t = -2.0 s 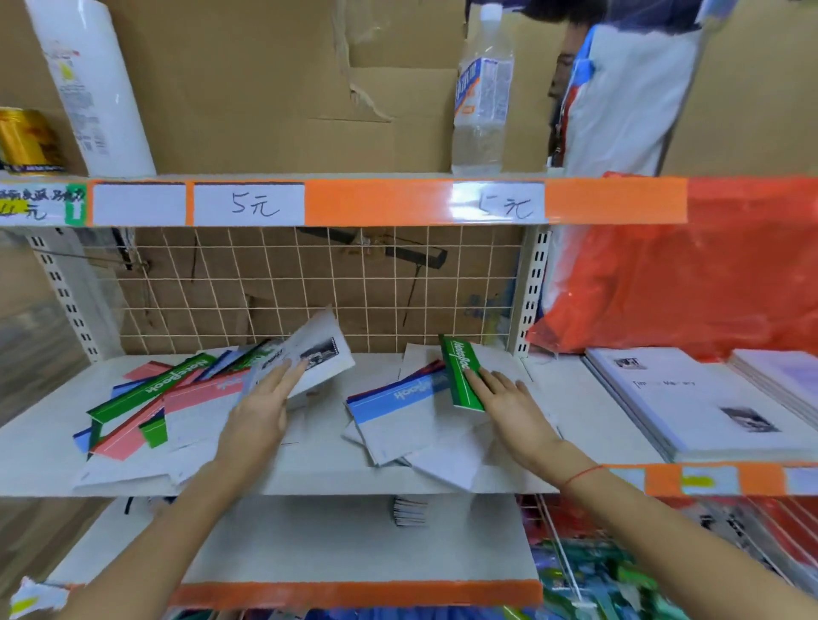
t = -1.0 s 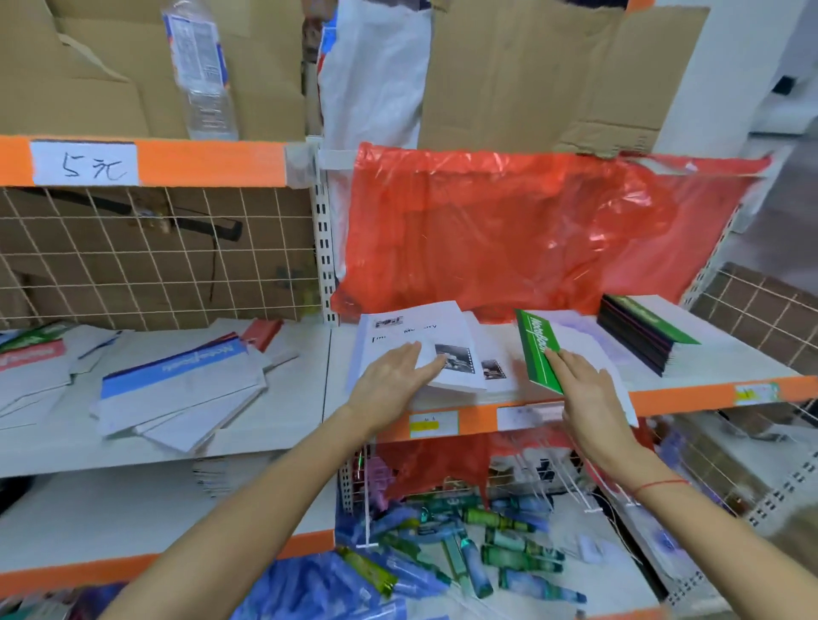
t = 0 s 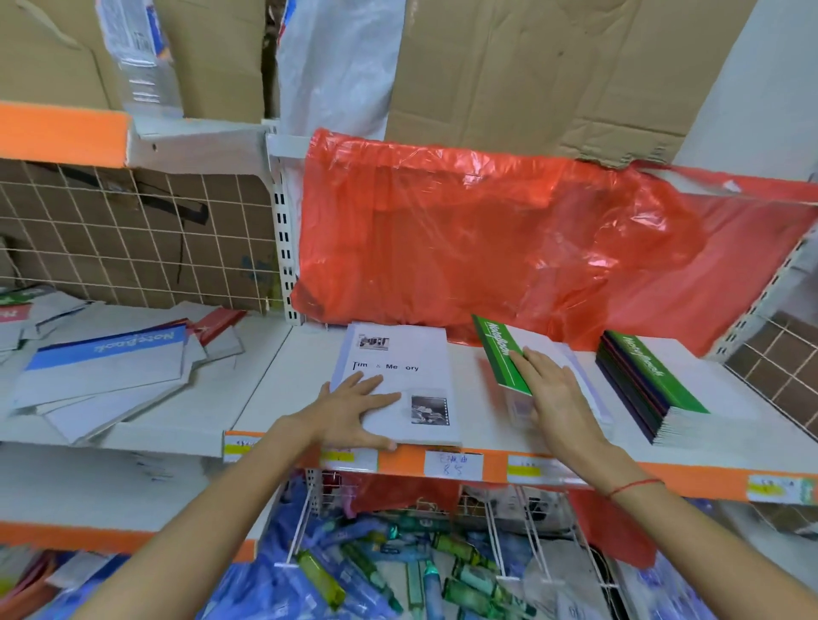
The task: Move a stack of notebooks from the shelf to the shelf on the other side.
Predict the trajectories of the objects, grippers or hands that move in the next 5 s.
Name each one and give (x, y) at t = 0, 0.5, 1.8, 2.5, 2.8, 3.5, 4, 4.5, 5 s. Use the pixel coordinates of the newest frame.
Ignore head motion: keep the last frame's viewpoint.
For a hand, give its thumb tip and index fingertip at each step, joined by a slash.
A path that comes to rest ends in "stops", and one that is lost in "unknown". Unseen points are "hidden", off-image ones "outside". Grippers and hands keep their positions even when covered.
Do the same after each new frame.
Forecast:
green-striped notebook: (530, 362) (520, 352) (520, 364) (548, 374) (636, 354) (674, 377) (672, 374) (671, 375) (658, 365)
left hand: (396, 447)/(400, 389) (400, 438)/(400, 385) (398, 435)/(401, 384) (441, 387)/(431, 368) (502, 374)/(494, 358) (594, 373)/(568, 361) (602, 373)/(575, 361) (586, 371)/(573, 358) (623, 377)/(589, 356)
right hand: (543, 422)/(515, 367) (538, 389)/(513, 343) (531, 401)/(507, 355) (582, 411)/(543, 356) (670, 408)/(633, 358) (726, 419)/(666, 376) (712, 411)/(659, 373) stops

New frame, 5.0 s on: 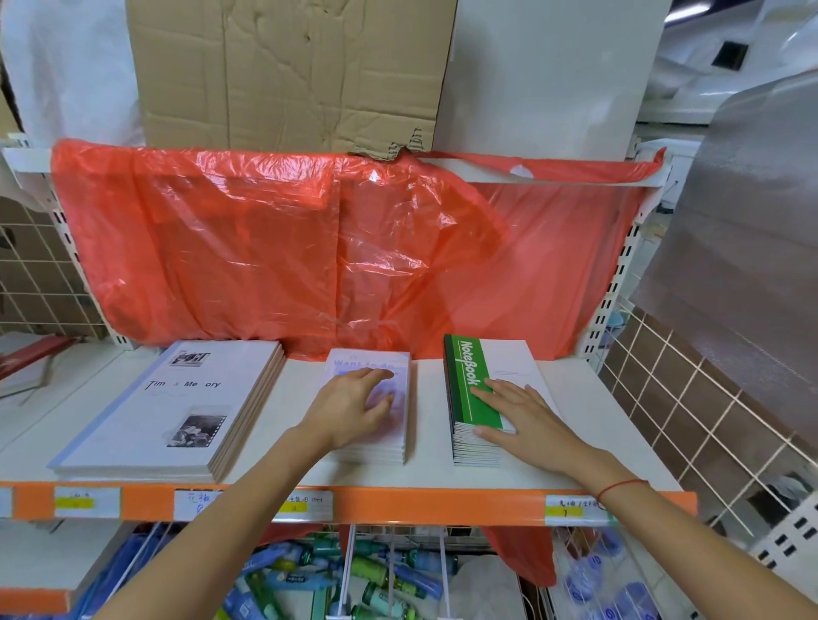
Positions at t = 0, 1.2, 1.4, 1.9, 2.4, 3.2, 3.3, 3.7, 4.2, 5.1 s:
left hand: (390, 394)/(391, 369) outside/(9, 437) outside outside outside outside outside outside outside outside
right hand: (479, 427)/(469, 383) (152, 430)/(150, 388) (12, 464)/(8, 420) outside outside outside outside outside outside outside

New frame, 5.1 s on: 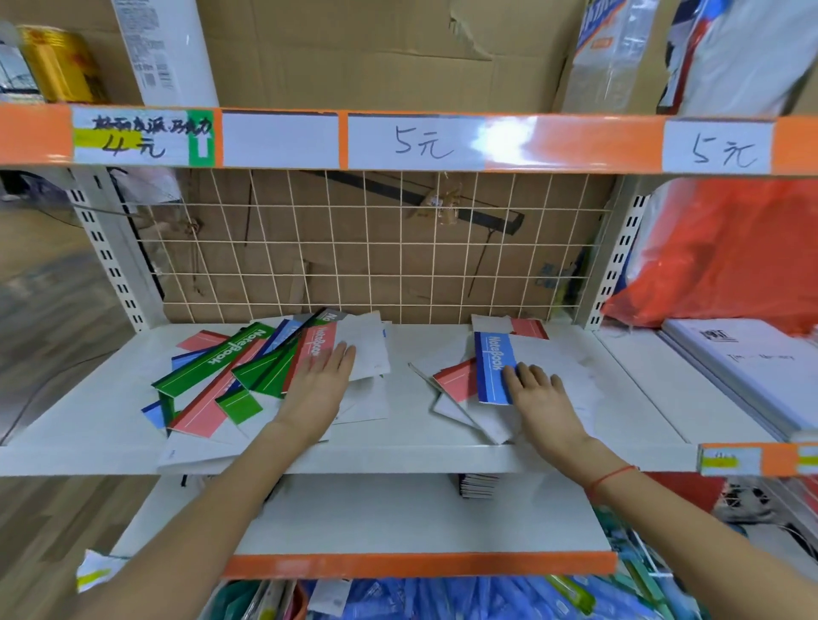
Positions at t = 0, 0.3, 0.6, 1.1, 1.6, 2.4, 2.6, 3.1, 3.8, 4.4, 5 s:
pink-striped notebook: (340, 352) (415, 340) (551, 345) outside outside outside outside outside outside outside outside
blue-striped notebook: (525, 369) (583, 361) (748, 386) outside outside outside outside outside outside outside outside
left hand: (307, 402)/(342, 348) (364, 401)/(407, 352) (492, 403)/(540, 362) (761, 456)/outside outside outside outside outside outside outside outside
right hand: (547, 457)/(527, 398) (612, 421)/(582, 376) (781, 452)/(745, 394) outside outside outside outside outside outside outside outside

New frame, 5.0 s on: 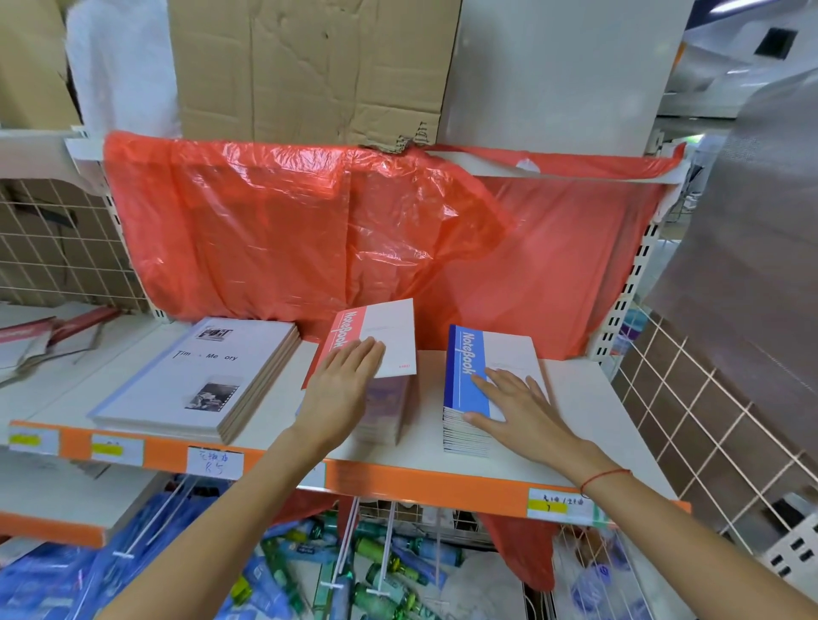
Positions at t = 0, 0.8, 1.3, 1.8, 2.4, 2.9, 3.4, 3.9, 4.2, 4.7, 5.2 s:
pink-striped notebook: (366, 343) (373, 340) (383, 341) (395, 340) (500, 375) stops
left hand: (339, 397)/(369, 352) (350, 394)/(377, 349) (363, 398)/(386, 351) (371, 395)/(402, 353) (507, 413)/(502, 381) (508, 418)/(510, 382) (505, 419)/(508, 382) (502, 419)/(506, 382) (502, 419)/(505, 382) (504, 419)/(505, 383) (390, 390)/(385, 368)
right hand: (471, 415)/(470, 370) (474, 416)/(472, 371) (475, 416)/(472, 370) (482, 415)/(473, 368) (584, 389)/(592, 358) (577, 417)/(565, 397) (568, 416)/(557, 425) (562, 411)/(557, 425) (561, 411)/(555, 424) (567, 400)/(557, 403) (476, 370)/(464, 345)

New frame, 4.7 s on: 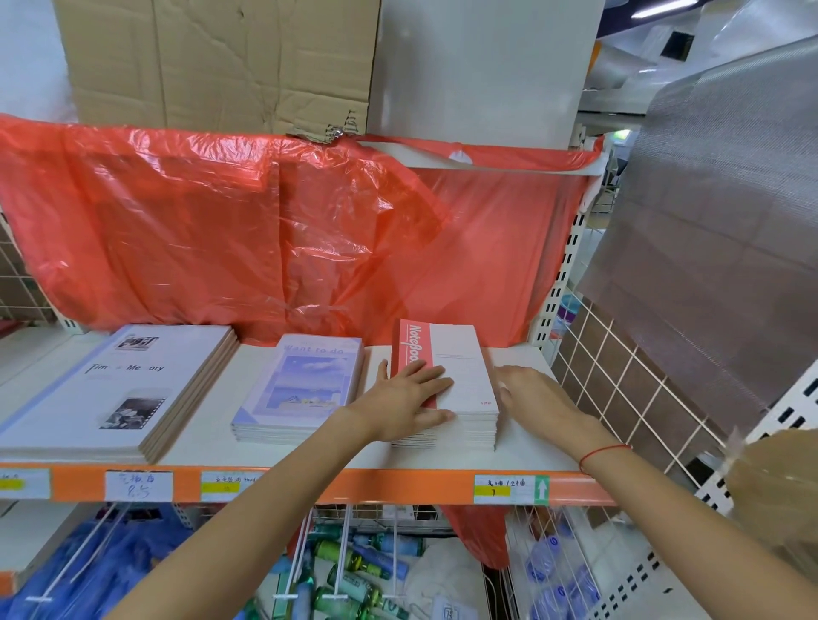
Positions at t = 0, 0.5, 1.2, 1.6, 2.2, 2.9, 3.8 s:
left hand: (448, 410)/(449, 375) (331, 390)/(327, 368) outside outside outside outside outside
right hand: (508, 387)/(499, 389) (419, 364)/(407, 339) outside outside outside outside outside

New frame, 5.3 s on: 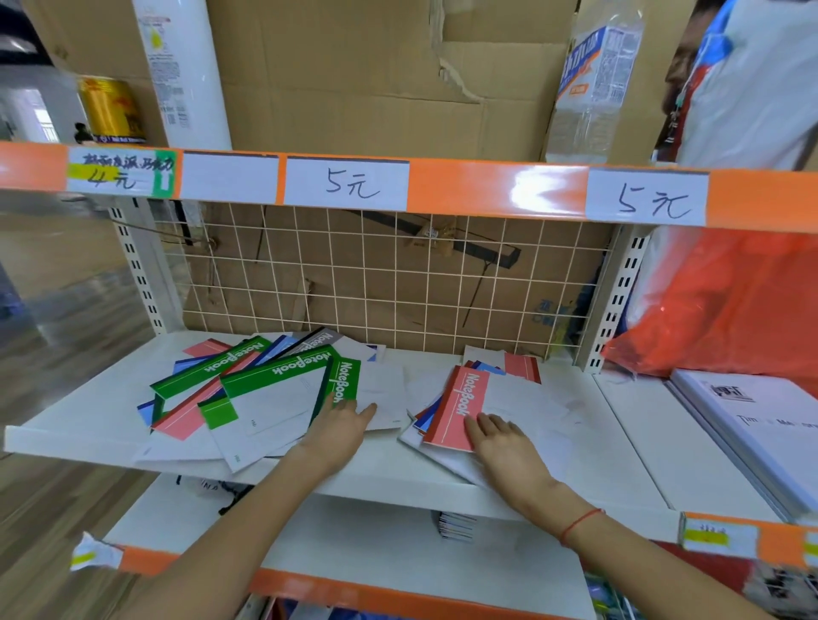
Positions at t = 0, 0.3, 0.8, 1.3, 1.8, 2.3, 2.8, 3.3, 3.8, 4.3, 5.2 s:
green-striped notebook: (360, 394) (360, 394) (468, 379) (752, 434) outside outside outside outside outside outside outside
pink-striped notebook: (492, 414) (520, 412) (619, 406) outside outside outside outside outside outside stops
left hand: (350, 425)/(371, 393) (335, 427)/(375, 385) (440, 413)/(493, 371) (740, 493)/outside outside outside outside outside outside outside outside
right hand: (496, 502)/(483, 451) (525, 480)/(511, 429) (659, 472)/(618, 410) outside outside outside outside outside outside outside outside

